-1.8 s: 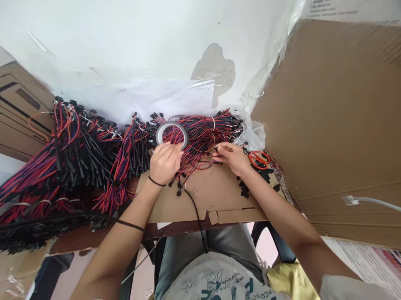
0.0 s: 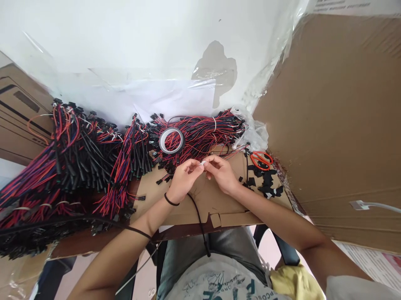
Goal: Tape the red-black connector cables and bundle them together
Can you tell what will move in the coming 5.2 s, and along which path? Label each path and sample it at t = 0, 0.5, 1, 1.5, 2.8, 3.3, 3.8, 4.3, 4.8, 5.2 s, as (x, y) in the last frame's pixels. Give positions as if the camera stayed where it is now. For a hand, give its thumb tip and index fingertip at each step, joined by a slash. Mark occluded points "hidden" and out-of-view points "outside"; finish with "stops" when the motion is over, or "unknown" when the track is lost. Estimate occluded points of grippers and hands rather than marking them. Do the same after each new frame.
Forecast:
left hand: (205, 167)/(202, 168) (203, 168)/(201, 172) (203, 167)/(200, 170) (186, 170)/(186, 173) (206, 175)/(205, 181) (204, 171)/(203, 180) (198, 165)/(196, 174) (202, 169)/(199, 178) (201, 169)/(201, 177) (198, 168)/(194, 177)
right hand: (204, 161)/(206, 164) (201, 168)/(203, 169) (201, 165)/(204, 169) (209, 158)/(212, 166) (209, 163)/(210, 171) (209, 162)/(211, 168) (203, 168)/(204, 171) (202, 166)/(200, 168) (205, 167)/(204, 168) (205, 169)/(208, 177)

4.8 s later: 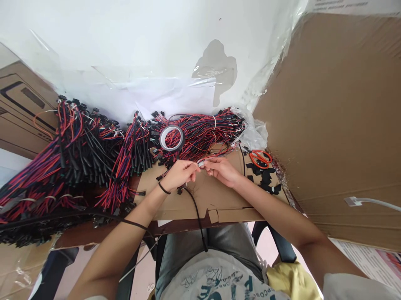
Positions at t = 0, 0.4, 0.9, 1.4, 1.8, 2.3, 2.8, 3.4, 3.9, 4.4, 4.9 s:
red-black connector cable: (202, 160) (201, 162) (203, 163) (202, 165) (202, 169) (202, 169) (203, 167) stops
small piece of tape: (201, 164) (198, 163) (203, 166) (202, 169) (202, 172) (202, 172) (201, 168) stops
left hand: (199, 165)/(200, 174) (197, 165)/(193, 173) (202, 169)/(198, 177) (202, 164)/(203, 170) (207, 172)/(201, 176) (206, 171)/(201, 174) (200, 175)/(202, 167) (206, 172)/(198, 172) (203, 169)/(199, 171) (200, 172)/(199, 177) (197, 169)/(199, 176)
right hand: (203, 163)/(203, 165) (203, 166)/(207, 174) (206, 160)/(203, 161) (205, 163)/(203, 163) (204, 165)/(203, 165) (205, 167)/(206, 167) (207, 162)/(205, 164) (207, 165)/(204, 166) (207, 168)/(201, 167) (207, 166)/(199, 160) (208, 169)/(203, 170)

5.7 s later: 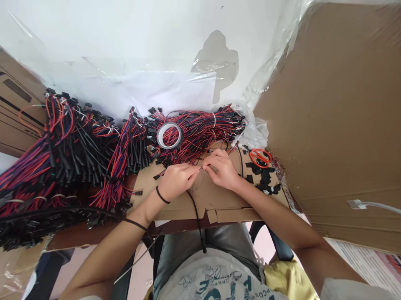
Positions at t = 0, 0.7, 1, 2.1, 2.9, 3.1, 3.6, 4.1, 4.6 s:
red-black connector cable: (202, 167) (203, 166) (204, 166) (198, 173) (200, 170) (200, 167) (200, 166) (201, 162) (205, 155)
left hand: (197, 171)/(200, 170) (199, 168)/(199, 171) (200, 169)/(200, 167) (204, 179)/(203, 184) (202, 168)/(198, 176) (204, 170)/(198, 173) (201, 169)/(198, 176) (187, 161)/(186, 168) (187, 160)/(188, 163)
right hand: (205, 165)/(204, 169) (204, 167)/(200, 164) (205, 165)/(204, 169) (204, 176)/(198, 177) (205, 169)/(200, 172) (205, 168)/(201, 170) (205, 169)/(201, 170) (218, 161)/(218, 158) (228, 139)/(223, 142)

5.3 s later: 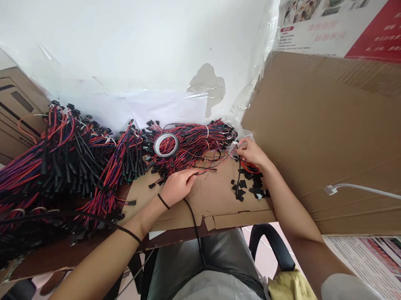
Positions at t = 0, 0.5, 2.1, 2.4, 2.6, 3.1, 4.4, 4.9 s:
roll of black tape: (166, 145) (166, 145) (166, 145) (167, 146) (168, 145) (192, 155) (198, 160) (189, 160)
red-black connector cable: (210, 167) (209, 166) (203, 170) (200, 174) (205, 173) stops
left hand: (194, 176)/(200, 172) (191, 171)/(195, 168) (177, 169)/(177, 171) (172, 159)/(172, 153) (171, 158)/(173, 155) (192, 171)/(196, 169) (196, 175)/(201, 172) (196, 171)/(197, 169)
right hand: (235, 152)/(237, 146) (232, 149)/(232, 140) (220, 170)/(219, 176) (215, 172)/(217, 173) (214, 160)/(213, 161) (204, 155)/(200, 146) (216, 150)/(216, 161) (206, 159)/(203, 158)

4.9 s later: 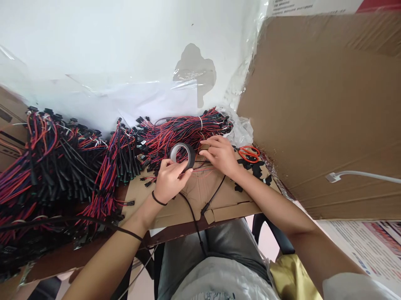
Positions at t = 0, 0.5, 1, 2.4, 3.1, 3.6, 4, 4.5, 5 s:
roll of black tape: (182, 156) (182, 156) (184, 154) (180, 155) (178, 158) (180, 157) (179, 153) (160, 144) (159, 146)
small piece of tape: hidden hidden hidden hidden hidden hidden (197, 160) (203, 151) (194, 165)
left hand: (190, 168)/(192, 165) (191, 169)/(193, 166) (190, 169)/(193, 165) (186, 168)/(189, 161) (186, 168)/(189, 162) (189, 170)/(192, 165) (186, 169)/(191, 163) (171, 153)/(169, 143) (190, 171)/(193, 173)
right hand: (200, 153)/(197, 153) (192, 160)/(190, 154) (192, 161)/(195, 154) (197, 155)/(199, 161) (194, 158)/(191, 155) (197, 162)/(196, 166) (195, 157)/(197, 159) (200, 153)/(202, 150) (196, 174)/(185, 158)

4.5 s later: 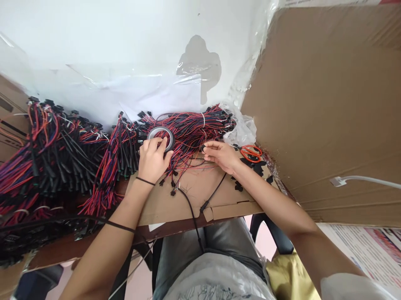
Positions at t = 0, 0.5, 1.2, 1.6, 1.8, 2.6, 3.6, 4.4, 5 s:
red-black connector cable: (197, 165) (197, 165) (197, 165) (197, 165) (197, 165) (197, 165) (191, 157) (193, 157) (211, 154)
small piece of tape: (204, 148) (194, 162) (193, 165) (195, 159) (193, 162) (199, 152) (210, 143) (204, 145) (213, 144)
left hand: (172, 149)/(170, 139) (190, 169)/(193, 170) (191, 165)/(188, 168) (184, 164)/(184, 165) (191, 166)/(190, 165) (178, 165)/(180, 166) (188, 163)/(186, 166) (194, 160)/(198, 165) (209, 158)/(210, 164)
right hand: (201, 150)/(203, 147) (196, 172)/(185, 155) (194, 162)/(194, 167) (198, 155)/(200, 159) (196, 157)/(199, 161) (197, 152)/(202, 157) (205, 147)/(211, 150) (201, 148)/(206, 151) (212, 145)/(216, 149)

